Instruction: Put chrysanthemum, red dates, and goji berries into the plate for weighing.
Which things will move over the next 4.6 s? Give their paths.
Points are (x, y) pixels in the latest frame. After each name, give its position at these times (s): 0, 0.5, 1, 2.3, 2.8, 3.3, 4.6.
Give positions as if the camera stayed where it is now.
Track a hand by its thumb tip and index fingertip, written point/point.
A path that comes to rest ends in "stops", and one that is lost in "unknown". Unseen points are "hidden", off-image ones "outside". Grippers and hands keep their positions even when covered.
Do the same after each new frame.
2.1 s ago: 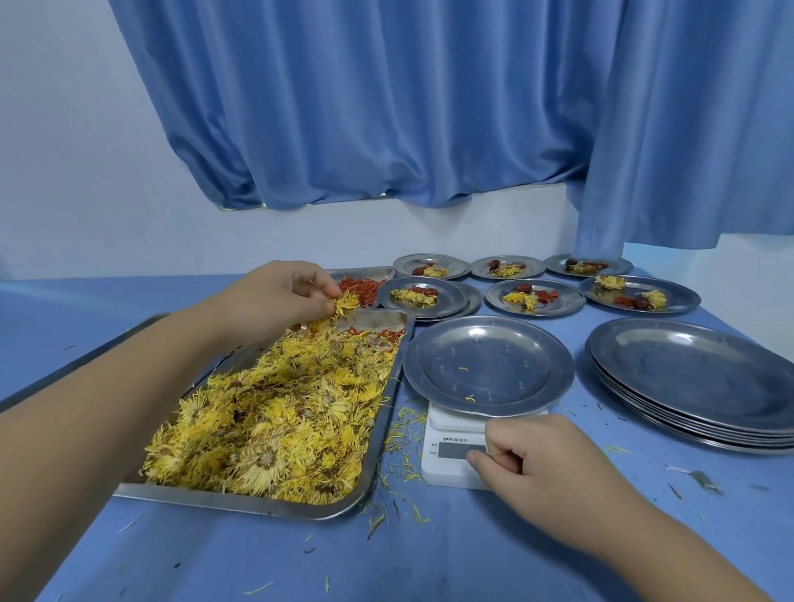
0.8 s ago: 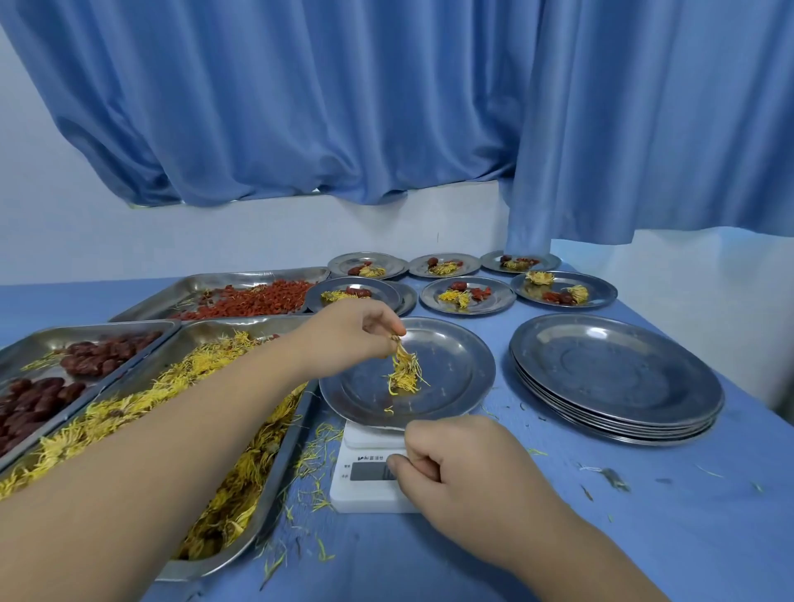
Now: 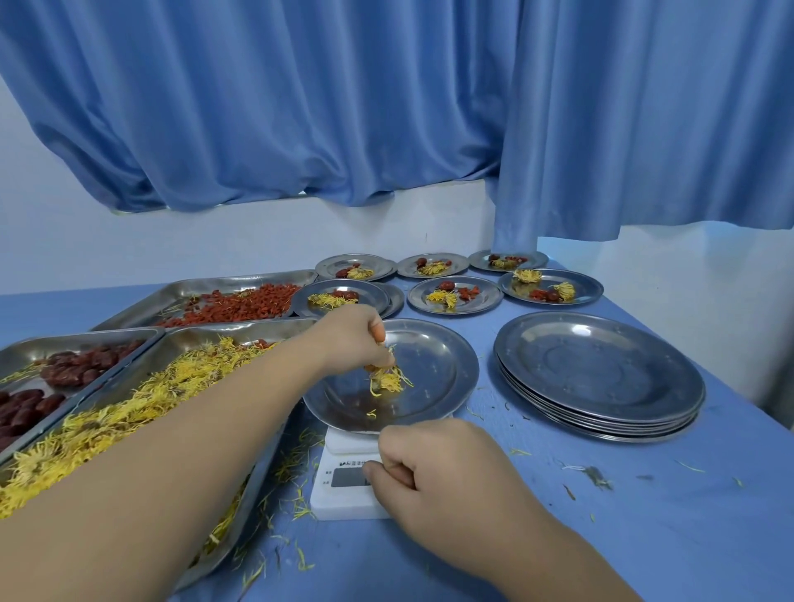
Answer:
yellow chrysanthemum flower: hidden hidden hidden (267, 329) (353, 390) stops
left hand: (392, 359)/(382, 344) (353, 321)/(343, 314) (258, 340)/(266, 331) (261, 321)/(270, 304) (406, 326)/(406, 310) (316, 323)/(332, 320) (30, 413)/(79, 400)
right hand: (364, 464)/(420, 478) (368, 462)/(423, 474) (372, 463)/(427, 474) (370, 469)/(421, 480) (371, 467)/(424, 477) (357, 465)/(406, 481) (229, 456)/(250, 433)

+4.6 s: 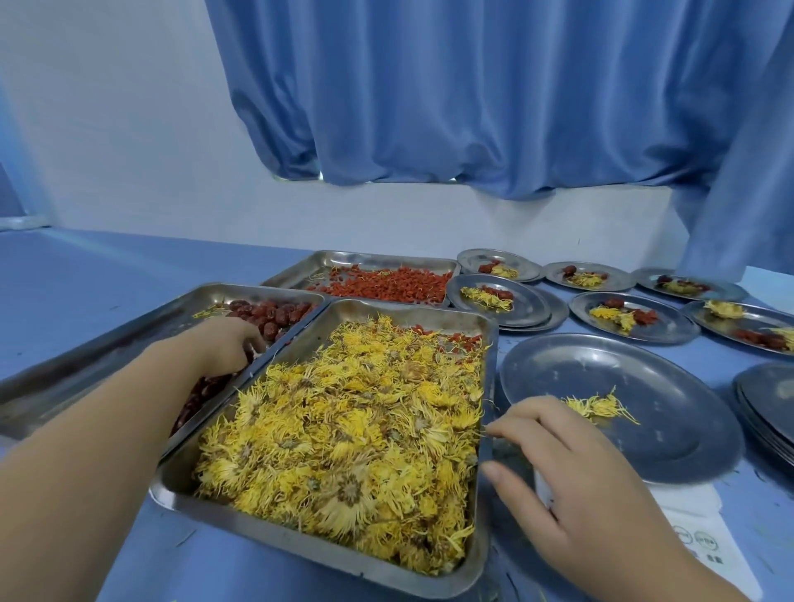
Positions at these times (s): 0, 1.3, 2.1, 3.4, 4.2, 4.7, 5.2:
left hand: (231, 354)/(263, 350) (602, 352)/(586, 355) (418, 265)/(418, 276) (411, 297)/(414, 278) (403, 271)/(422, 271) (404, 275)/(419, 272) (455, 271)/(469, 266)
right hand: (486, 463)/(484, 438) (707, 360)/(707, 354) (555, 297)/(549, 309) (589, 273)/(576, 279) (584, 262)/(576, 276) (577, 267)/(571, 281) (598, 252)/(592, 265)

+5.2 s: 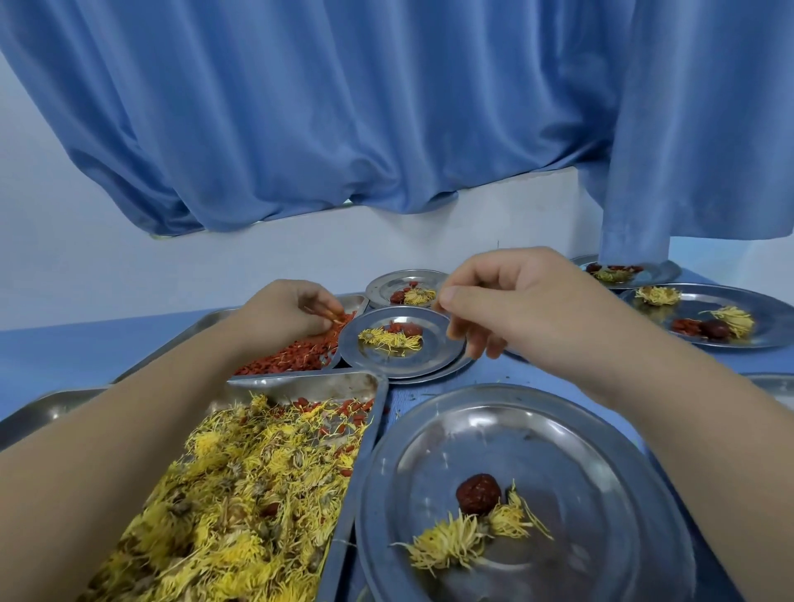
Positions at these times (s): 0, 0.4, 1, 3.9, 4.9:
pinch of red goji berries: (337, 319) (464, 376) (496, 443) (491, 451) (491, 451)
left hand: (325, 325)/(339, 315) (460, 383)/(488, 375) (519, 383)/(529, 383) (308, 286)/(322, 317) (326, 397)/(392, 402)
right hand: (438, 294)/(434, 315) (476, 247)/(473, 268) (574, 304)/(589, 323) (455, 406)/(468, 407) (677, 539)/(693, 570)

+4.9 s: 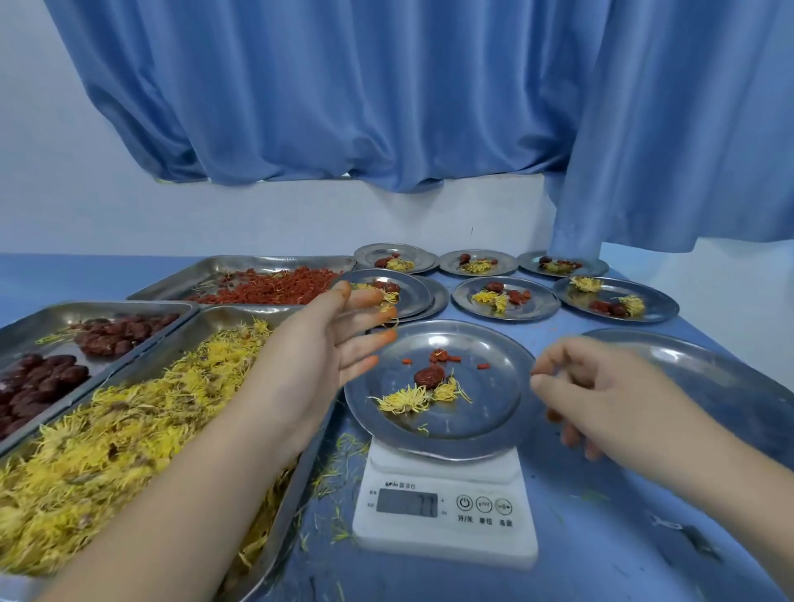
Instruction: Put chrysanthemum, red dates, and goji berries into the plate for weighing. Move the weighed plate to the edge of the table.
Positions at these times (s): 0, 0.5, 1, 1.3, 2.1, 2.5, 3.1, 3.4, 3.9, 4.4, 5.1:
round steel plate: (443, 389) (443, 389) (501, 349) (573, 313) (556, 231) (491, 237) (473, 249) (472, 248) (474, 255) stops
left hand: (343, 286)/(383, 297) (314, 307)/(356, 326) (325, 276)/(379, 282) (433, 203)/(484, 221) (369, 225)/(422, 215) (348, 265)/(392, 253) (351, 277)/(390, 263) (348, 275)/(390, 264) (353, 276)/(393, 265) (364, 268)/(405, 263) (489, 186)/(548, 202)
right hand: (535, 378)/(538, 388) (529, 413)/(543, 421) (602, 364)/(612, 359) (675, 338)/(705, 343) (615, 249)/(621, 237) (520, 249)/(528, 241) (499, 248)/(500, 251) (493, 241)/(493, 255) (481, 248)/(482, 248) (486, 223)/(484, 224) (656, 377)/(644, 363)

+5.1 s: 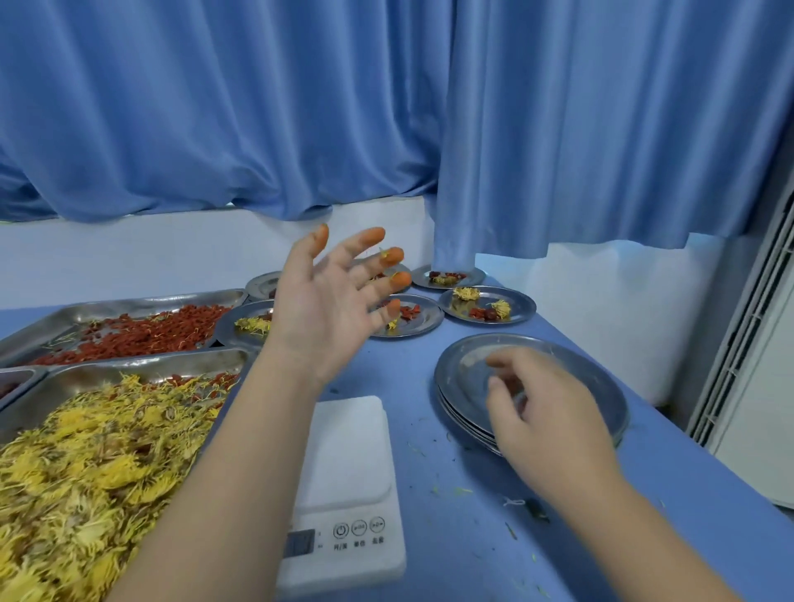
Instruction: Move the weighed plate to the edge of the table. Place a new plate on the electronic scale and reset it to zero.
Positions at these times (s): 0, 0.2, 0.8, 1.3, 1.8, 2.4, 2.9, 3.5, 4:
left hand: (330, 229)/(385, 240) (400, 264)/(439, 282) (252, 364)/(295, 365) (195, 390)/(241, 382) (181, 391)/(237, 376) (178, 394)/(235, 377) (175, 398)/(231, 379) (152, 408)/(214, 381) (146, 403)/(212, 375)
right hand: (490, 380)/(481, 369) (483, 399)/(479, 371) (491, 428)/(479, 401) (492, 413)/(483, 407) (493, 429)/(478, 425) (494, 417)/(484, 419) (488, 427)/(484, 423) (492, 411)/(481, 413) (494, 401)/(490, 411)

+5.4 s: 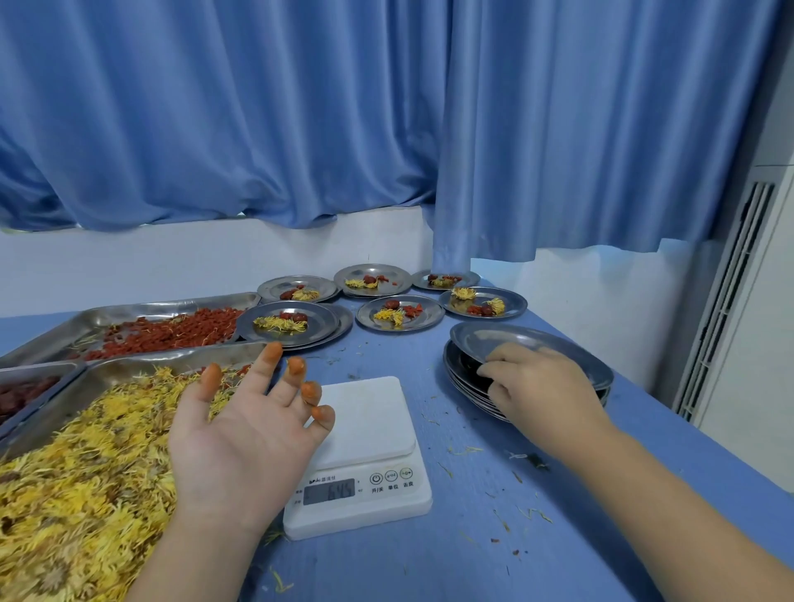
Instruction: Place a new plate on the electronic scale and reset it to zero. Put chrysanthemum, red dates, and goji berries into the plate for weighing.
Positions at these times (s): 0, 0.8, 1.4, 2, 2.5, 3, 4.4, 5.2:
round steel plate: (531, 355) (419, 352) (360, 404) (355, 398) stops
left hand: (226, 356)/(284, 346) (182, 364)/(234, 344) (180, 360)/(237, 340) (198, 357)/(252, 343) (200, 358)/(249, 347) (198, 356)/(251, 343) (257, 359)/(269, 363) (179, 479)/(204, 450)
right hand: (502, 378)/(490, 382) (477, 401)/(456, 408) (419, 432)/(406, 449) (394, 455)/(396, 460) (403, 518)/(392, 459) (398, 522)/(397, 474) (340, 441)/(373, 454) (333, 452)/(370, 462)

